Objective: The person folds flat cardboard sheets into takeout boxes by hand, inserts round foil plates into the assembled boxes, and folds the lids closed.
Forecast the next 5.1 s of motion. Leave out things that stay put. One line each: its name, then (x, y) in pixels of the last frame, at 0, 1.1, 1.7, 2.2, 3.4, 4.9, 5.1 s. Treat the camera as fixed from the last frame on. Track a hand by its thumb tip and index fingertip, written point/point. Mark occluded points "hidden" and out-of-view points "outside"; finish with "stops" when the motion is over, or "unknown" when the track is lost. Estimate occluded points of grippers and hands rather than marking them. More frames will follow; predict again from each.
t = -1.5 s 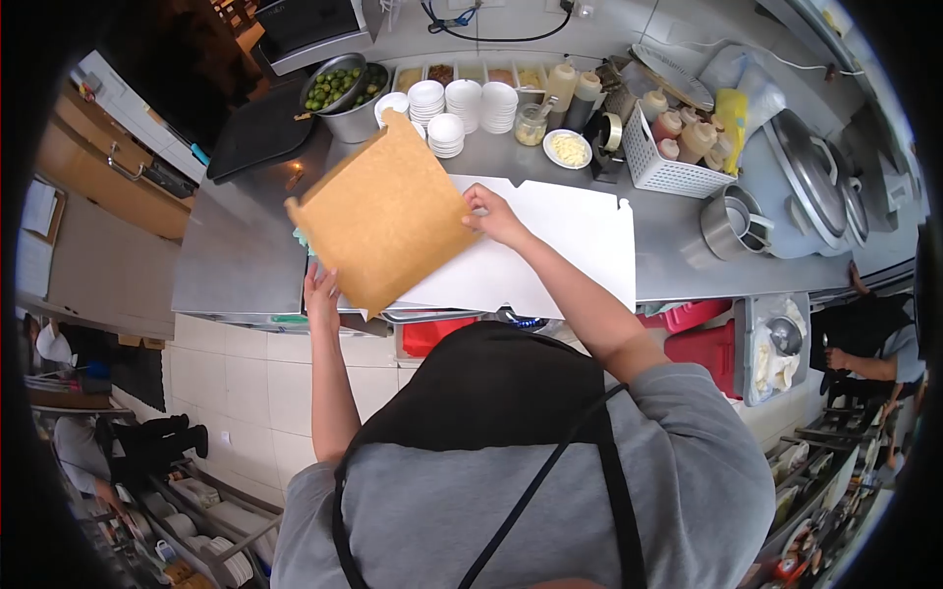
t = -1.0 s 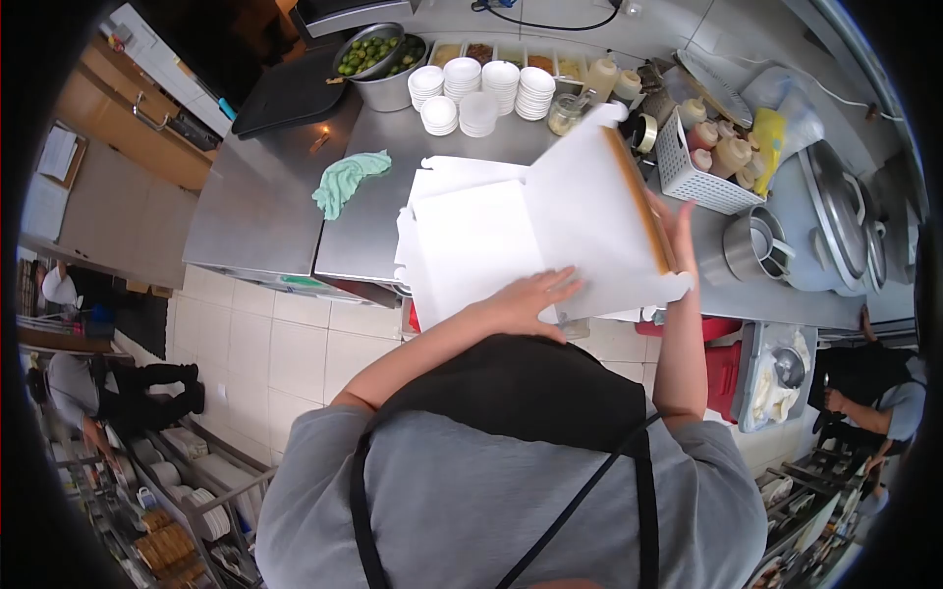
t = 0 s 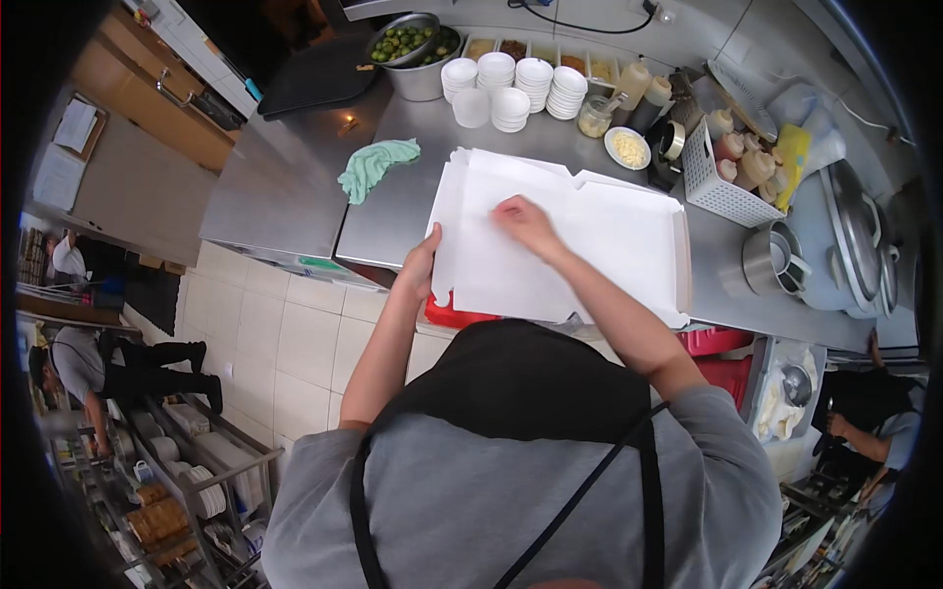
brown and white cardboard takeout box: (560, 246) (643, 78) (606, 259) (603, 258) (616, 195) (479, 119) (460, 99)
left hand: (441, 226)/(456, 227) (402, 132)/(383, 106) (650, 215)/(619, 227) (664, 236)/(634, 250) (617, 114)/(593, 132) (561, 96)/(564, 90) (557, 102)/(565, 104)
right hand: (493, 216)/(502, 211) (764, 103)/(745, 75) (712, 280)/(714, 259) (703, 294)/(705, 279) (711, 224)/(689, 227) (656, 187)/(658, 157) (635, 211)/(632, 183)

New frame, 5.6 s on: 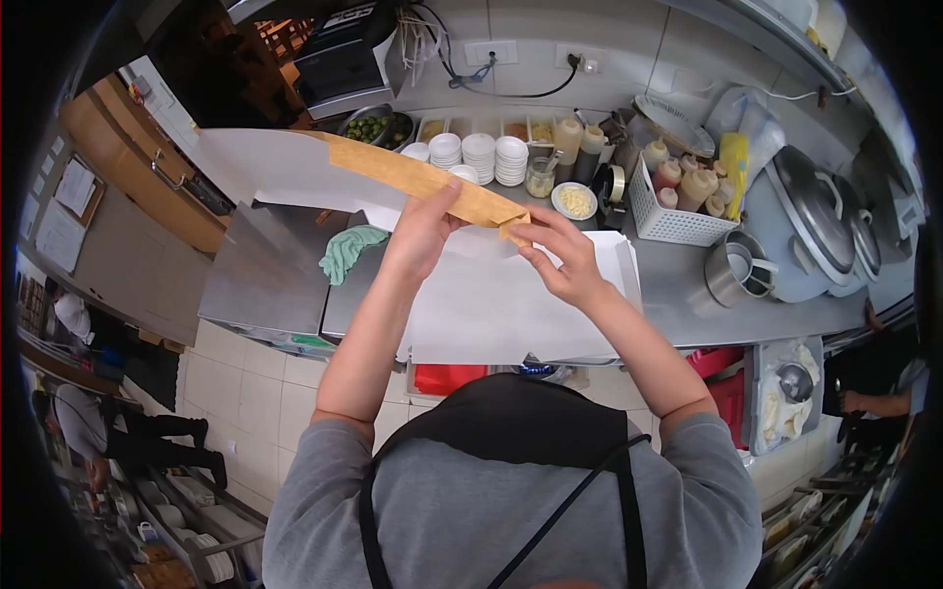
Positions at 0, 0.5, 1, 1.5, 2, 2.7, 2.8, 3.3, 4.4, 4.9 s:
brown and white cardboard takeout box: (376, 184) (371, 188) (350, 187) (440, 95) (432, 125) (407, 148) (419, 152) (423, 150) (405, 170) (420, 312)
left hand: (450, 178)/(460, 172) (445, 187)/(458, 188) (446, 191)/(453, 204) (516, 249)/(505, 225) (362, 31)/(398, 30) (411, 71)/(430, 73) (414, 76)/(438, 76) (427, 90)/(447, 88) (381, 66)/(397, 73) (456, 318)/(432, 316)
right hand: (522, 254)/(514, 232) (514, 255)/(509, 241) (501, 247)/(500, 235) (498, 43)/(517, 7) (519, 62)/(516, 7) (544, 126)/(521, 110) (546, 134)/(522, 118) (537, 139)/(524, 125) (507, 192)/(492, 153) (511, 329)/(500, 268)

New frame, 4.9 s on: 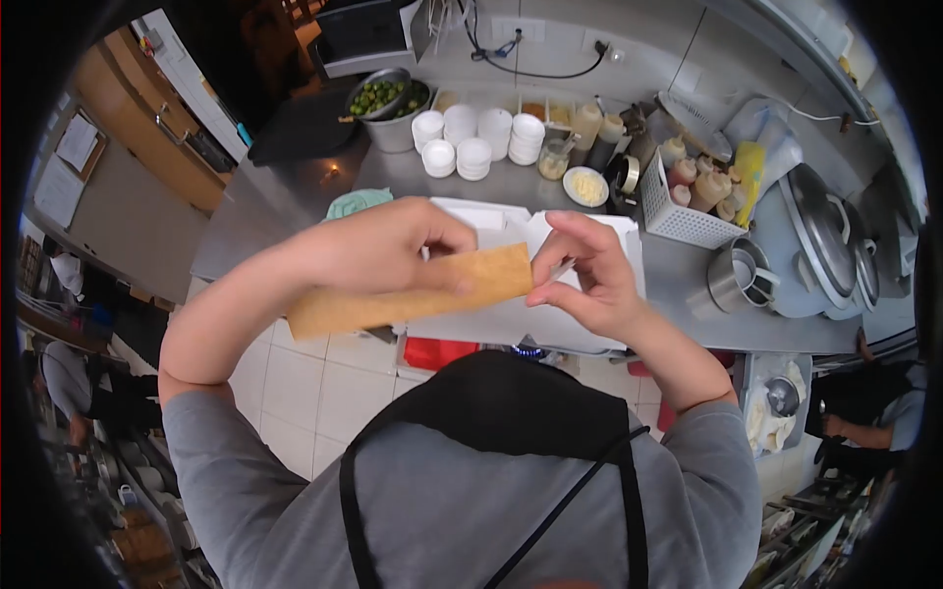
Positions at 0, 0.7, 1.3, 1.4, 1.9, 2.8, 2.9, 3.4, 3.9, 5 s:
brown and white cardboard takeout box: (435, 280) (451, 335) (458, 360) (458, 359) (458, 357) (513, 200) (518, 199) (485, 237) (486, 251) (486, 251)
left hand: (473, 289)/(446, 285) (491, 318)/(483, 337) (504, 365)/(512, 374) (505, 370)/(516, 383) (513, 368)/(517, 379) (516, 367)/(539, 355) (537, 334)/(559, 303) (435, 240)/(429, 238) (437, 258)/(429, 260) (435, 259)/(428, 261)
right hand: (529, 306)/(525, 241) (552, 327)/(542, 321) (567, 359)/(538, 368) (567, 361)/(539, 369) (551, 374)/(524, 382) (580, 193)/(578, 180) (576, 221)/(572, 192) (606, 158)/(602, 152) (658, 105)/(667, 111) (705, 97)/(708, 96)

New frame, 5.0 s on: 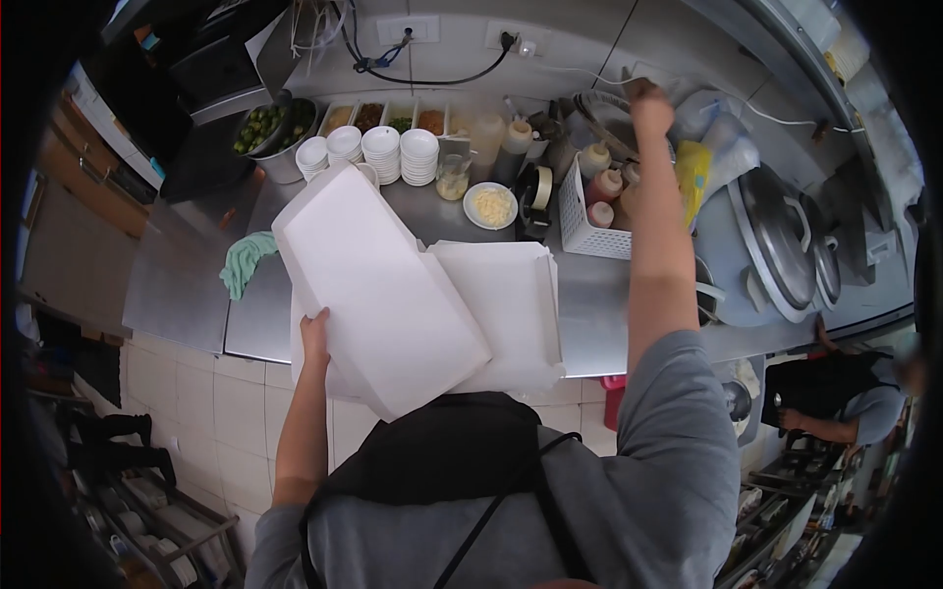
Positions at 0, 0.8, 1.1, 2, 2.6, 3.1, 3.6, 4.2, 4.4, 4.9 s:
brown and white cardboard takeout box: (380, 292) (367, 292) (275, 299) (126, 432) (143, 415) (155, 424) (148, 446) (248, 302) (329, 290) (359, 285)
round foil plate: (616, 115) (419, 234) (464, 264) (423, 325) (423, 325) (423, 325) (423, 325) (475, 279) (485, 268) (377, 348)
left hand: (326, 309)/(322, 307) (318, 309)/(316, 302) (244, 342)/(241, 334) (142, 506)/(135, 493) (137, 470)/(135, 454) (146, 481)/(143, 468) (145, 503)/(137, 493) (199, 343)/(205, 333) (277, 305)/(279, 300) (302, 286)/(303, 285)
right hand: (638, 93)/(642, 91) (496, 269)/(484, 260) (470, 309)/(463, 291) (151, 365)/(125, 301) (160, 320)/(175, 318) (159, 297)/(171, 301) (214, 264)/(210, 239) (460, 319)/(460, 300) (494, 323)/(482, 305) (392, 379)/(398, 362)

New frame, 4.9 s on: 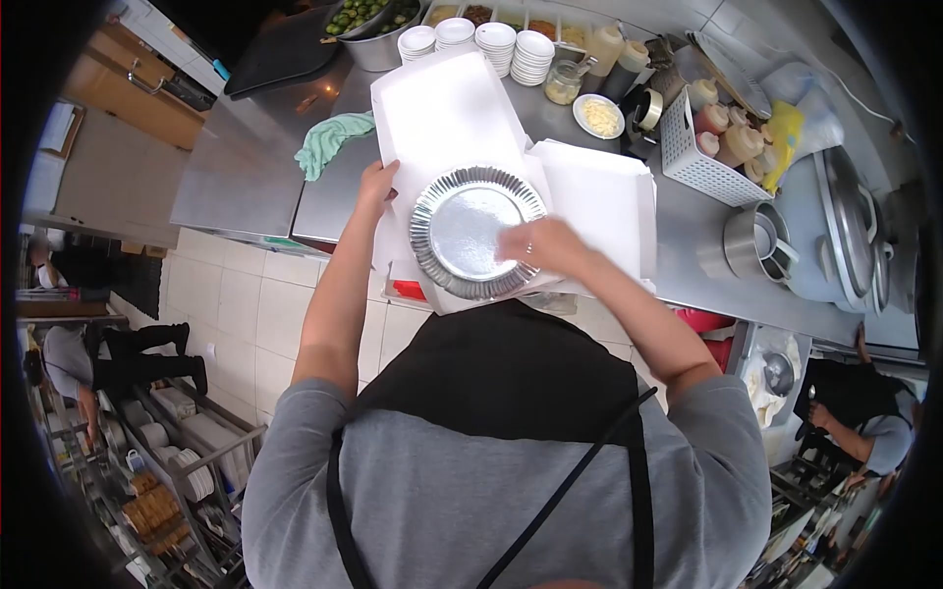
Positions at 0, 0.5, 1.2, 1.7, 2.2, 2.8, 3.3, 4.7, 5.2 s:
brown and white cardboard takeout box: (460, 169) (460, 176) (461, 195) (466, 184) (511, 173) (507, 183) (510, 231) (486, 191) (486, 186)
left hand: (397, 164)/(396, 165) (390, 174)/(390, 167) (382, 183)/(381, 180) (391, 182)/(387, 174) (434, 158)/(428, 148) (439, 177)/(436, 170) (445, 206)/(443, 171) (514, 226)/(543, 146) (552, 164)/(565, 148)
right hand: (501, 260)/(506, 244) (528, 143)/(533, 139) (526, 163)/(531, 161) (534, 159)/(539, 157) (575, 172)/(578, 168) (566, 176)/(567, 166) (563, 182)/(560, 168) (534, 225)/(581, 168) (544, 207)/(583, 153)

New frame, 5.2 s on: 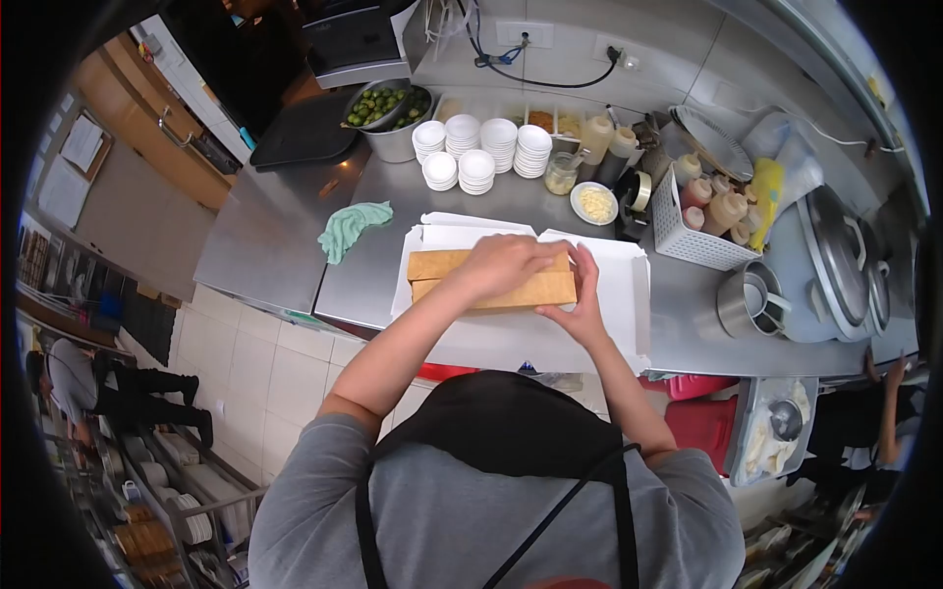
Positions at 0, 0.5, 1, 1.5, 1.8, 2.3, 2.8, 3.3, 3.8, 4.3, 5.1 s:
brown and white cardboard takeout box: (492, 280) (548, 300) (545, 303) (549, 299) (557, 288) (567, 272) (541, 296) stops
small white sauce dish: (429, 134) (433, 129) (425, 134) (324, 215) (319, 422) (303, 479) (298, 505) (300, 493) (367, 534) (349, 492) (350, 361)
left hand: (547, 261)/(559, 245) (441, 129)/(435, 133) (443, 130)/(440, 132) (313, 214)/(311, 214) (299, 422)/(298, 420) (297, 477)/(298, 473) (281, 501)/(280, 496) (288, 500)/(285, 498) (354, 538)/(352, 539) (335, 496)/(333, 497) (338, 367)/(337, 365)
right hand: (541, 299)/(574, 249) (597, 266)/(607, 262) (600, 268)/(606, 264) (599, 264)/(603, 255) (597, 259)/(602, 255) (602, 252)/(597, 251) (399, 360)/(390, 340) (344, 456)/(330, 455) (405, 392)/(409, 388) (411, 377)/(412, 374) (565, 321)/(567, 321)

